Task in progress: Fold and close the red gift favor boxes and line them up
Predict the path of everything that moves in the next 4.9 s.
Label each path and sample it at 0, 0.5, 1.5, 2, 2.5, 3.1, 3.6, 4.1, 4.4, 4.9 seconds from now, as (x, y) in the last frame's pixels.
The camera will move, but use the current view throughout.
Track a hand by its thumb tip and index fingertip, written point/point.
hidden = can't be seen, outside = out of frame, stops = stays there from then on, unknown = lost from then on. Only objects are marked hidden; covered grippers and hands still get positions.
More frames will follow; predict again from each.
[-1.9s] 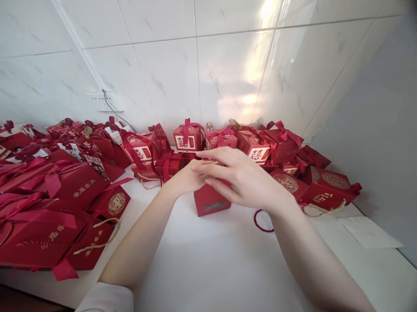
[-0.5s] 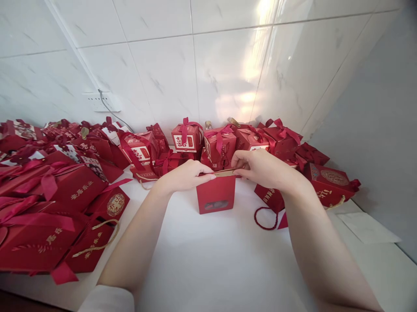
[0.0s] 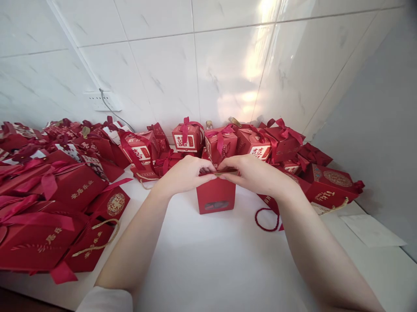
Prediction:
red favor box with clear window and gold strap: (216, 194) (215, 193) (212, 178) (206, 185) (207, 183) (205, 181) (205, 182) (205, 183) (207, 187) (205, 184)
left hand: (214, 177)/(217, 177) (215, 176)/(216, 179) (197, 180)/(203, 180) (189, 178)/(199, 175) stops
right hand: (224, 175)/(220, 177) (220, 175)/(223, 179) (229, 180)/(223, 173) (219, 193)/(215, 179) (219, 192)/(216, 181) (223, 274)/(203, 247) unknown

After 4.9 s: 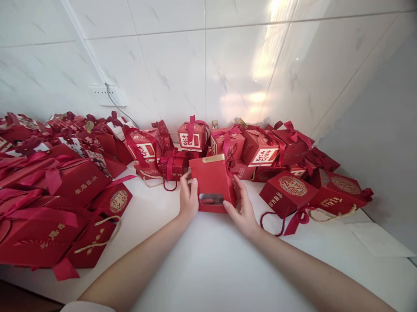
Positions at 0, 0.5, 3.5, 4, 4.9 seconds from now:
red favor box with clear window and gold strap: (211, 184) (209, 184) (216, 192) (216, 191) (229, 194)
left hand: (196, 180)/(196, 172) (202, 188)/(207, 175) (201, 180)/(203, 183) (203, 181)/(205, 181) (214, 197)/(217, 185)
right hand: (226, 200)/(235, 177) (220, 208)/(229, 179) unknown

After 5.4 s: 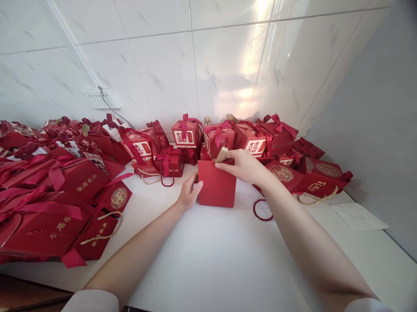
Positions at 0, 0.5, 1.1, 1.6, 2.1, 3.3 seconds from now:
red favor box with clear window and gold strap: (217, 184) (219, 186) (219, 184) (211, 187) (193, 170) (193, 170)
right hand: (219, 165)/(218, 167) (218, 166)/(218, 170) (225, 163)/(224, 168) (220, 184)/(218, 176) (207, 180)/(208, 162) (211, 192)/(215, 168)

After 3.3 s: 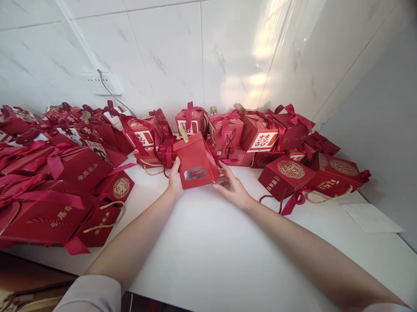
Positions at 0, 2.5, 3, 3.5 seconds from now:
red favor box with clear window and gold strap: (196, 162) (205, 178) (206, 172) (203, 165)
right hand: (215, 185)/(219, 161) (219, 175)/(209, 178) (223, 169)/(211, 172) (211, 193)/(227, 161)

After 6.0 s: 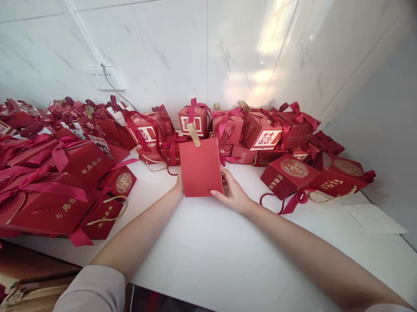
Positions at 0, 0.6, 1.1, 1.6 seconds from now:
red favor box with clear window and gold strap: (201, 168) (205, 172) (214, 167) (214, 163)
left hand: (193, 160)/(206, 161) (180, 158)/(195, 162) (207, 167)/(198, 153) (203, 164)/(206, 161)
right hand: (213, 191)/(215, 167) (220, 176)/(227, 156) (223, 172)/(216, 163) (224, 171)/(223, 156)

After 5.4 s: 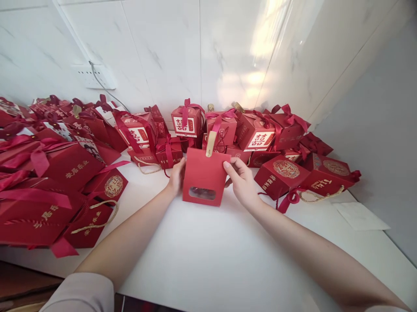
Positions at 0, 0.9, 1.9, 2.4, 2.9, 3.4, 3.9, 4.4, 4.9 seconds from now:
red favor box with clear window and gold strap: (205, 178) (212, 180) (212, 183) (212, 184) (211, 184) (207, 186) (203, 192) stops
left hand: (185, 158)/(195, 164) (216, 167)/(210, 170) unknown
right hand: (225, 164)/(223, 166) (223, 140)/(221, 135) (213, 162)/(219, 165) (213, 157)/(221, 166) (212, 163)/(217, 164) (215, 151)/(215, 169) (221, 217)/(208, 211) (224, 178)/(222, 186) (223, 175)/(214, 179)

